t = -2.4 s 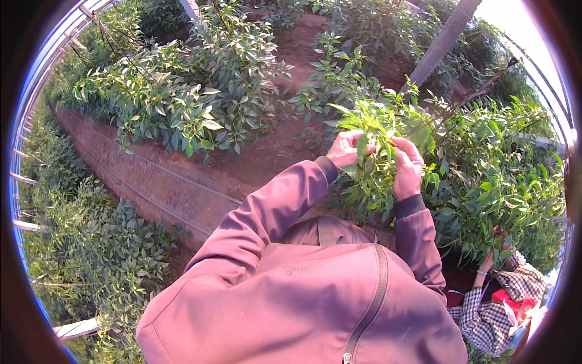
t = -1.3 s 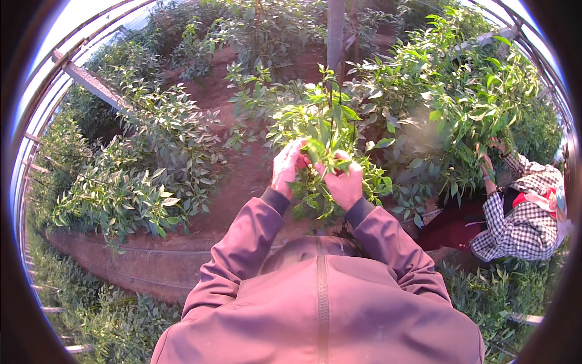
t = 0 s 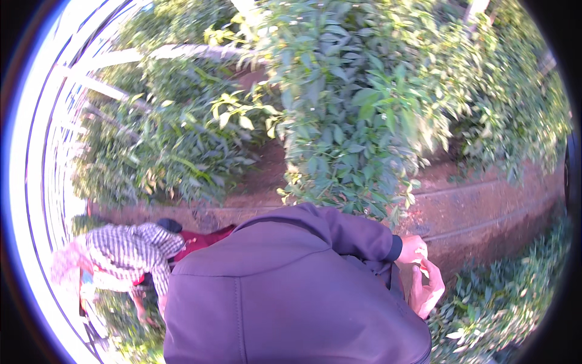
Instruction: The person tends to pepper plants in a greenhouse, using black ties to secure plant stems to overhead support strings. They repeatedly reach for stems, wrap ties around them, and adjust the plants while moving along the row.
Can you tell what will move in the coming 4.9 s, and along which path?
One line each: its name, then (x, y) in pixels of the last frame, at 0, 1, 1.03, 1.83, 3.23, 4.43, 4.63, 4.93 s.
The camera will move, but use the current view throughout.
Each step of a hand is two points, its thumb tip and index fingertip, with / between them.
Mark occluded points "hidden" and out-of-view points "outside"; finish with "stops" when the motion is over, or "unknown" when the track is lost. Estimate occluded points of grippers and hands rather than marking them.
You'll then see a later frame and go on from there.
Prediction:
leafy pepper stem with white flowers: (387, 100) (387, 100) (387, 100) (333, 52) (370, 73) (334, 47) (339, 41) (357, 45)
black support string: hidden (344, 27) (344, 27) (314, 3) (333, 21) outside outside outside
left hand: (422, 262)/(421, 260) (258, 130)/(265, 127) (259, 127)/(263, 124) (312, 85)/(302, 75) (306, 197)/(301, 185) (343, 62)/(346, 60) (351, 67)/(351, 67) (364, 72)/(358, 69)
right hand: (418, 270)/(425, 262) (331, 115)/(332, 104) (331, 106)/(332, 95) (300, 68)/(298, 57) (343, 89)/(334, 74) (357, 46)/(346, 45) (349, 50)/(342, 47) (353, 51)/(362, 52)

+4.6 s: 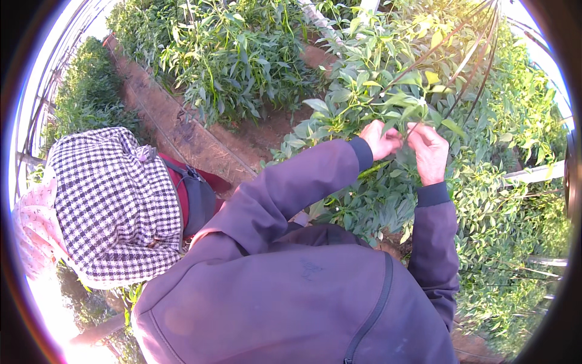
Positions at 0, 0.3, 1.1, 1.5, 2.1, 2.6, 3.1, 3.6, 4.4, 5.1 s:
leafy pepper stem with white flowers: (411, 109) (418, 125) (413, 146) (413, 144) (398, 186) (380, 147) (380, 103) (394, 175) stops
black support string: (455, 91) (459, 87) (425, 97) (424, 106) (431, 115) (422, 97) (417, 71) hidden hidden hidden
thin pepper side branch: hidden hidden hidden hidden hidden hidden hidden (320, 233) (320, 233) (305, 240)
left hand: (399, 145)/(399, 142) (404, 158)/(403, 149) (396, 139)/(391, 136) (388, 144)/(387, 142) (382, 147)/(380, 147) (362, 133)/(371, 132) (368, 129)/(376, 121) (383, 139)/(377, 134) (303, 244)/(300, 244) (308, 243)/(300, 238)
right hand: (411, 135)/(409, 127) (412, 136)/(418, 143) (415, 146)/(412, 141) (417, 152)/(412, 146) (388, 174)/(387, 162) (372, 148)/(371, 142) (378, 119)/(392, 126) (464, 221)/(466, 219) (372, 266)/(372, 264) (348, 263)/(349, 259)

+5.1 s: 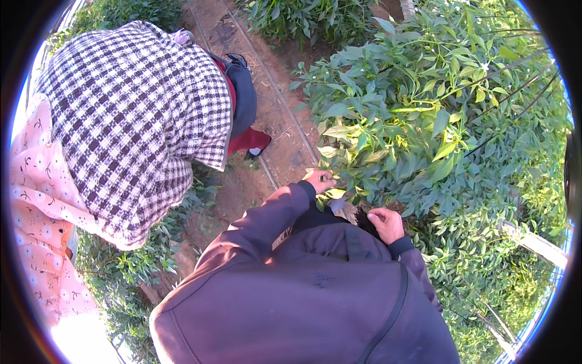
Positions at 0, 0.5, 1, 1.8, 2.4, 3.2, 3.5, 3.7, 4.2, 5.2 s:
leafy pepper stem with white flowers: (446, 146) (446, 146) (446, 146) (446, 146) (480, 158) (468, 178) (443, 168) stops
thin pepper side branch: (338, 180) (371, 204) (422, 217) (442, 198) (447, 218) (433, 223) (384, 214) (358, 212) (346, 198) (334, 226)
left hand: (336, 183)/(329, 176) (366, 191)/(372, 189) (400, 207)/(403, 195) (424, 196)/(422, 191) (424, 211)/(424, 206) (416, 214)/(416, 207) (368, 206)/(369, 199) (348, 205)/(344, 195) (339, 199)/(330, 192) (351, 211)/(347, 204)
right hand: (371, 217)/(371, 214) (379, 213)/(380, 203) (415, 214)/(415, 210) (433, 188)/(434, 172) (460, 176)/(473, 162) (457, 193)/(459, 182) (431, 225)/(428, 221) (423, 230)/(421, 229) (427, 215)/(424, 209) (433, 204)/(433, 207)

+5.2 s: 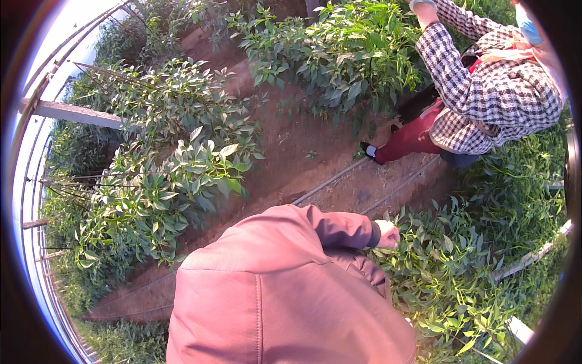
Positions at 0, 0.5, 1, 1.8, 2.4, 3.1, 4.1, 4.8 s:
black tie strip: hidden hidden (378, 324) (390, 333) (429, 355) outside hidden hidden
left hand: (394, 248)/(394, 242) (391, 321)/(398, 312) (376, 325)/(375, 319) (392, 334)/(386, 333) (418, 341)/(416, 342) outside unknown
right hand: (408, 319)/(403, 320) (411, 311)/(408, 308) (376, 327)/(372, 327) (397, 333)/(395, 331) (411, 340)/(411, 332) unknown

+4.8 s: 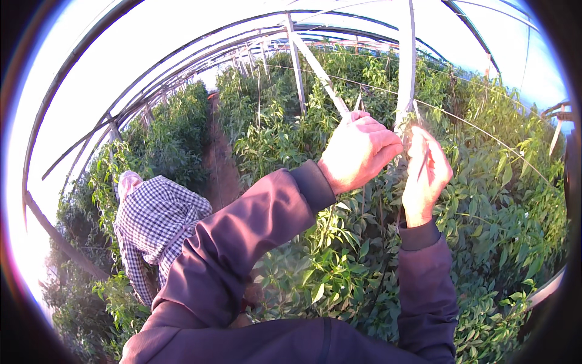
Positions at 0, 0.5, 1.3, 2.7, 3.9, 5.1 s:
thin pepper side branch: (280, 311) (280, 311) (280, 311) (280, 311) (273, 304) (294, 279)
black tie strip: (406, 150) (390, 123) (350, 173) hidden hidden (304, 299)
left hand: (397, 150)/(396, 146) (390, 109)/(385, 116) (353, 65)/(348, 74) (270, 312)/(271, 309) (266, 305)/(266, 298) (297, 285)/(301, 287)
right hand: (418, 136)/(416, 128) (393, 116)/(382, 128) (348, 225)/(339, 226) (425, 310)/(422, 309) (382, 311)/(377, 311) (287, 314)/(292, 317)

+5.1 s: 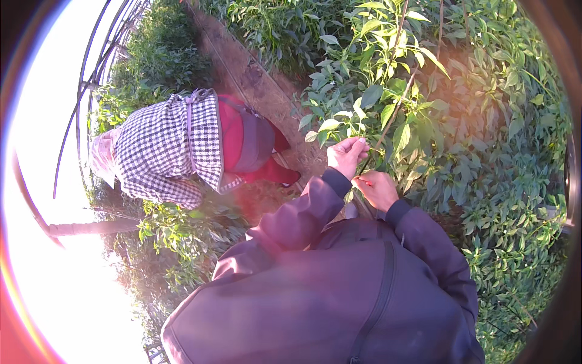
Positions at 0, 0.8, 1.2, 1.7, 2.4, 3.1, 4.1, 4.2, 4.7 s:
thin pepper side branch: (350, 132) (361, 136) (367, 154) (359, 146) (367, 153) (378, 165) (407, 185) (414, 182) (414, 162)
black tie strip: (373, 157) (406, 129) (409, 145) (400, 118) (409, 121) (370, 181) (447, 138) (453, 131) hidden
left hand: (362, 139)/(365, 141) (368, 148)/(371, 148) (378, 162)/(378, 159) (360, 169)/(364, 167) (365, 179)/(367, 177) (349, 193)/(350, 188) (395, 212)/(393, 207) (398, 211)/(395, 206) (406, 171)/(404, 169)
right hand: (356, 181)/(360, 183) (387, 151)/(391, 150) (377, 195)/(383, 196) (386, 149)/(382, 159) (381, 152)/(378, 158) (375, 175)/(373, 174) (425, 181)/(417, 187) (438, 171)/(433, 176) (480, 151)/(474, 151)

